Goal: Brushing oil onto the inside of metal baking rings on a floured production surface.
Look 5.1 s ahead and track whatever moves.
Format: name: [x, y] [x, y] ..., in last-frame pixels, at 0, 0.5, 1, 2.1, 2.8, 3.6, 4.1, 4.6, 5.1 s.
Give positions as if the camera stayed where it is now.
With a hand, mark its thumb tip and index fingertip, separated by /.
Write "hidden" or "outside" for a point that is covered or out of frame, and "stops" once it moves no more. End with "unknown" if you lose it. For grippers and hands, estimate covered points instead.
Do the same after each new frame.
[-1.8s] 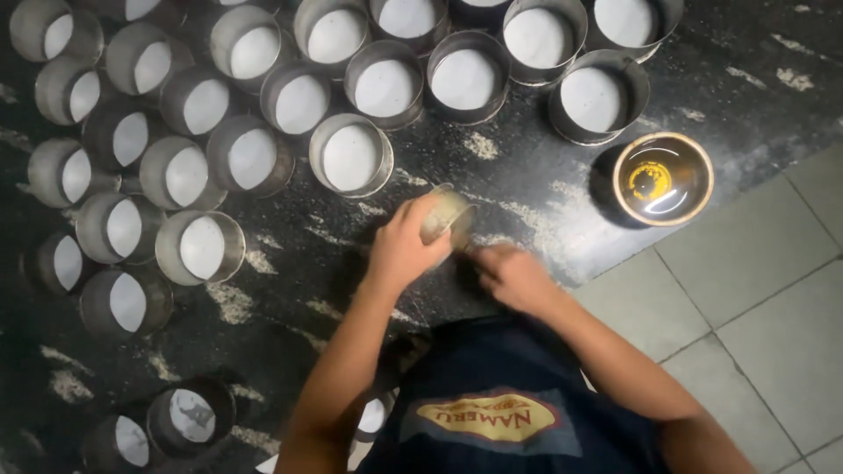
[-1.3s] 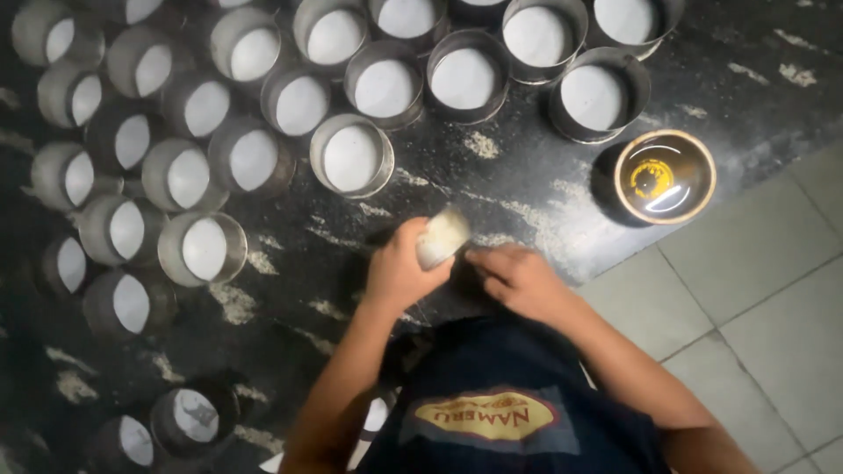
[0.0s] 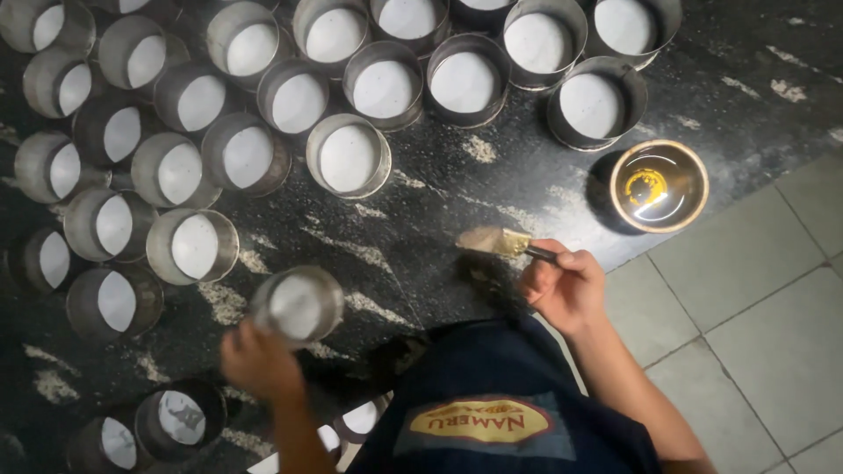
pastry brush: [511, 245] [521, 245] [610, 216] [669, 217] [491, 255] [485, 265] [484, 242] [472, 252] [432, 291]
light metal baking ring: [298, 305] [185, 394] stops
shiny metal baking ring: [192, 245] [192, 245] [197, 248] [464, 230] [491, 219] [471, 235] [460, 224] [444, 248] [378, 280]
dark baking ring with stained liner: [180, 419] [160, 452] [135, 467] stops
left hand: [255, 319]/[248, 328] [163, 427]/[146, 446] [209, 272]/[231, 273] [446, 231]/[431, 194] [500, 230]/[497, 191] [473, 256]/[452, 218] [457, 258]/[438, 212] [451, 264]/[439, 225] [356, 294]/[339, 283]
right hand: [567, 258]/[538, 248] [581, 257]/[558, 246] [638, 244]/[638, 230] [668, 248]/[682, 235] [500, 272]/[494, 265] [498, 273]/[494, 267] [488, 258]/[487, 251] [478, 276]/[476, 268] [470, 292]/[460, 286]

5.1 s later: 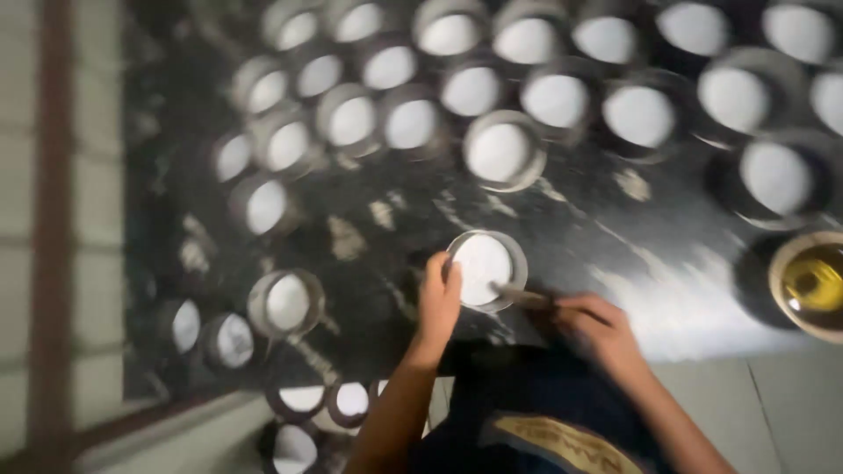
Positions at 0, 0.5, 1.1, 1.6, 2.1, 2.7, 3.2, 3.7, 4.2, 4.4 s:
pastry brush: [533, 299] [562, 274] [687, 301] [815, 309] [829, 311] [820, 305] [661, 261] [624, 279] [609, 285] [622, 276]
light metal baking ring: [286, 303] [235, 301] hidden hidden hidden hidden [190, 293] stops
shiny metal baking ring: [485, 270] [309, 300] [257, 290] stops
dark metal baking ring: [261, 204] [261, 204] [261, 204] [397, 249] [604, 247] [724, 242] [723, 243] [687, 261] [664, 259] [679, 255]
left hand: [461, 275]/[448, 260] [273, 308]/[246, 299] [276, 218]/[311, 221] [387, 276]/[407, 299] [524, 254]/[507, 270] [663, 232]/[654, 196] [654, 254]/[656, 214] [630, 270]/[626, 231] [616, 272]/[610, 231] [611, 284]/[605, 235]
right hand: [573, 313]/[563, 304] [598, 293]/[590, 281] [703, 335]/[707, 326] [828, 342]/[831, 335] outside [830, 335]/[825, 322] [662, 282]/[653, 276] [628, 302]/[617, 302] [614, 302]/[612, 303] [634, 282]/[633, 276]

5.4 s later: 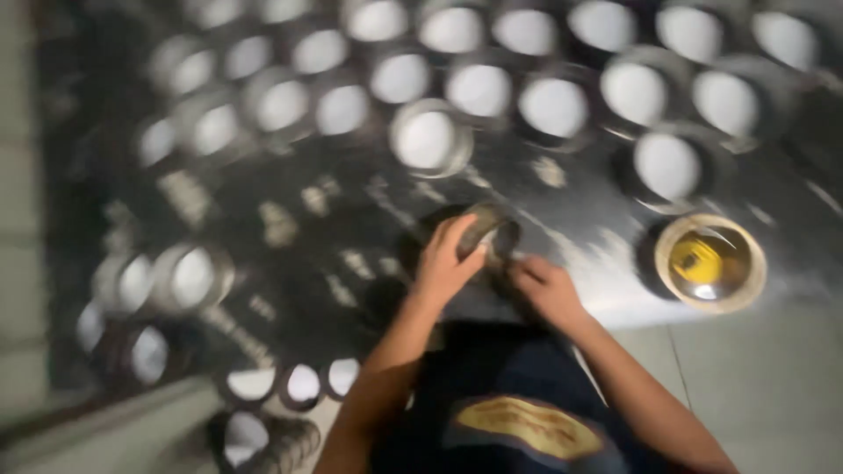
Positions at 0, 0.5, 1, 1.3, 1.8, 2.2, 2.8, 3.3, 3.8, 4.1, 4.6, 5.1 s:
pastry brush: [506, 263] [546, 261] [568, 260] [663, 256] [700, 285] [732, 286] [584, 255] [554, 270] [555, 268] [532, 273] [536, 260] [528, 273]
shiny metal baking ring: [191, 276] [191, 276] [150, 228] [128, 202] stops
dark metal baking ring: [487, 234] [289, 279] [192, 279] [145, 258] stops
bright metal baking ring: [431, 138] [431, 138] [431, 138] [431, 138] [436, 144] [502, 227] [572, 235] [560, 239] [553, 240] [534, 241] [519, 243] [503, 252]
left hand: [480, 253]/[465, 219] [270, 309]/[273, 310] [208, 309]/[215, 317] [328, 230]/[327, 225] [426, 171]/[430, 185] [461, 230]/[456, 238] [573, 236]/[573, 201] [549, 258]/[550, 216] [543, 261]/[540, 220] [538, 254]/[534, 216] [522, 260]/[508, 227] [504, 269]/[486, 233]
right hand: [521, 275]/[519, 272] [586, 265]/[576, 266] [607, 269]/[599, 272] [686, 278]/[686, 272] [706, 314]/[709, 311] [732, 319]/[737, 312] [594, 279]/[594, 266] [564, 284]/[559, 277] [562, 279]/[558, 277] [538, 291]/[537, 289] [534, 290]/[531, 277] [532, 288]/[529, 281]

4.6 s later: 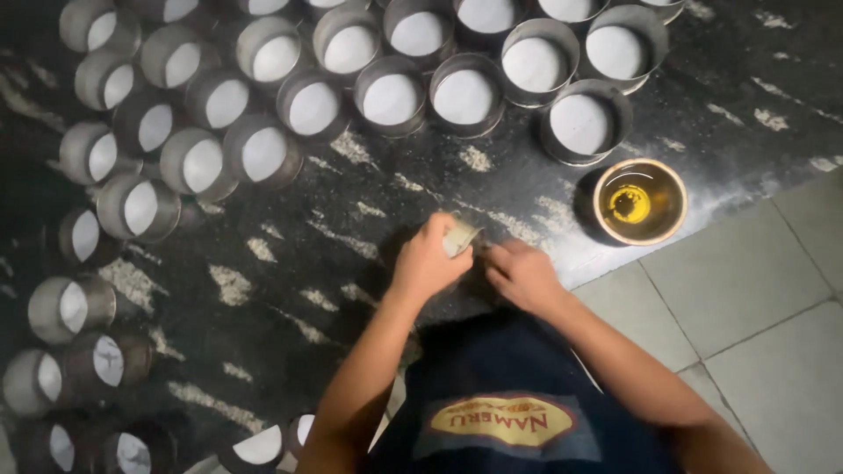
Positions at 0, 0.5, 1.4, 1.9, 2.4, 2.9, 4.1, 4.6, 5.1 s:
pastry brush: [481, 248] [477, 262] [441, 246] [394, 260] [404, 253] [428, 246] [445, 249] [521, 248] [641, 223]
shiny metal baking ring: [71, 307] [71, 307] [71, 307] [71, 307] [71, 307] [43, 297] [21, 332] stops
bright metal baking ring: [457, 237] [442, 250] [264, 365] [192, 379] [134, 399] [128, 410] stops
dark baking ring with stained liner: [132, 452] [132, 452] [132, 452] [121, 422] [57, 450] [53, 453] [53, 453] hidden hidden
blackened metal baking ring: [50, 445] [50, 445] [50, 445] [50, 445] outside outside outside hidden hidden
silver metal baking ring: [138, 208] [138, 208] [138, 208] [138, 208] [138, 208] [138, 208] [174, 220] [288, 244] [373, 242]
dark brown metal baking ring: [79, 236] [79, 236] [79, 236] [79, 236] [79, 236] [79, 236] [114, 245] [218, 251] [305, 230]
grey metal baking ring: [199, 163] [199, 163] [199, 163] [199, 163] [199, 163] [199, 163] [199, 163] [244, 180] [255, 175]
dark grey metal baking ring: [262, 151] [262, 151] [262, 151] [262, 151] [262, 151] [262, 151] [262, 151] [322, 183] [376, 170]
left hand: [467, 252]/[445, 225] [451, 266]/[423, 237] [256, 391]/[233, 387] [173, 405]/[153, 415] [107, 423]/[82, 443] [94, 296]/[59, 298] [161, 241]/[142, 232] [266, 261]/[246, 244] [342, 256]/[313, 246]
right hand: [487, 276]/[482, 266] [484, 276]/[481, 270] [469, 237]/[467, 238] [416, 254]/[416, 254] [427, 243]/[428, 249] [456, 243]/[455, 245] [471, 256]/[471, 254] [545, 268]/[542, 263] [652, 246]/[656, 240]

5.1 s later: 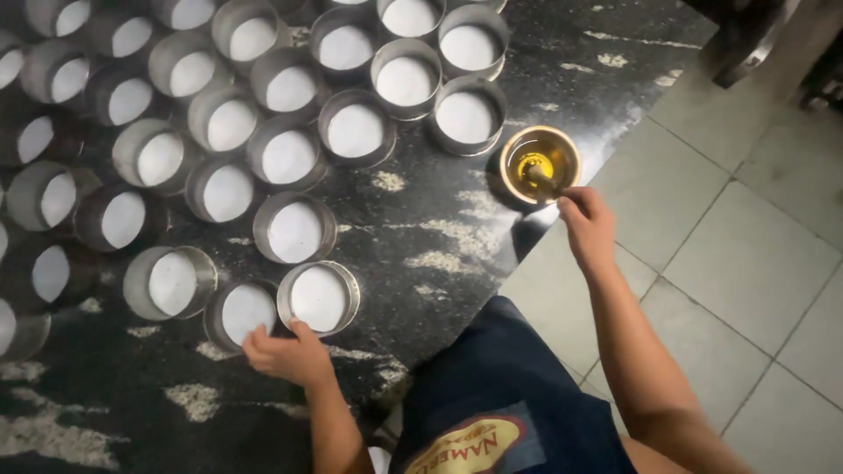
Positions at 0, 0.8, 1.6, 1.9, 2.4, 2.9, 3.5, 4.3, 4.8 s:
pastry brush: [547, 184] [552, 180] [428, 239] [424, 255] [427, 263] [429, 254] [425, 263] [450, 249] [441, 235]
silver metal baking ring: [319, 298] [389, 269] [405, 225] [389, 258] [388, 260] [384, 250] [374, 267] [307, 411] outside
left hand: [294, 325]/[260, 327] [365, 279]/[340, 271] [415, 234]/[399, 206] [407, 260]/[376, 231] [409, 269]/[379, 246] [409, 275]/[377, 249] [406, 289]/[373, 260] [308, 413]/[301, 408] [190, 438]/[193, 437]
right hand: [563, 201]/[565, 195] [566, 200]/[567, 193] [437, 253]/[433, 249] [434, 269]/[431, 264] [436, 273]/[434, 268] [437, 268]/[434, 263] [434, 272]/[434, 271] [480, 232]/[475, 235] [473, 232]/[470, 231]

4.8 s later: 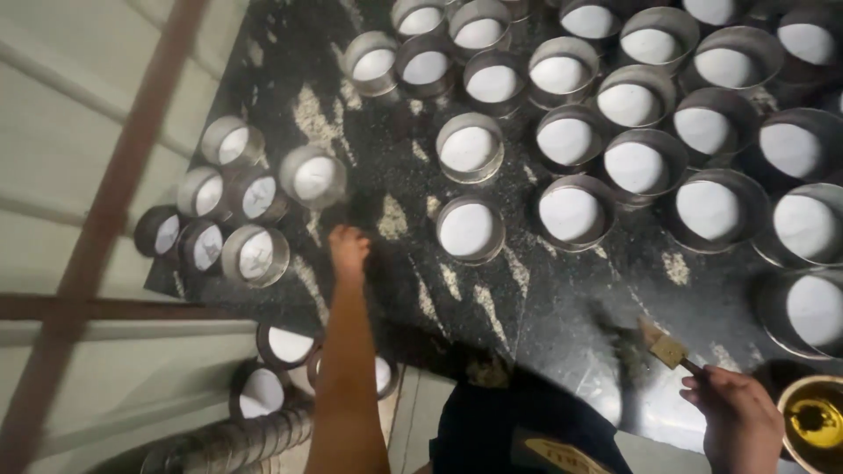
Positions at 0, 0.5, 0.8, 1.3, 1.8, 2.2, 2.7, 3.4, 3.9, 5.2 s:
pastry brush: [670, 350] outside [813, 449] [841, 456] [665, 353] [639, 355] [644, 351] [634, 348] [634, 349] [624, 360]
silver metal baking ring: [314, 176] [305, 157] stops
dark brown metal baking ring: [469, 229] [516, 259] [577, 304] [642, 319] [697, 335] [668, 334] [669, 328] [643, 326] [653, 329] [438, 265]
left hand: [353, 229]/[354, 230] [485, 272]/[476, 280] [539, 301]/[524, 303] [627, 306]/[617, 274] [686, 344]/[704, 314] [650, 347]/[664, 308] [637, 343]/[653, 302] [623, 339]/[630, 295] [626, 347]/[638, 303] [404, 266]/[403, 263]
right hand: [702, 383]/[700, 379] outside outside/[818, 470] outside [663, 371]/[657, 363] [647, 374]/[642, 369] [653, 367]/[647, 362] [642, 363]/[638, 361] [640, 361]/[640, 357] [661, 387]/[650, 377]

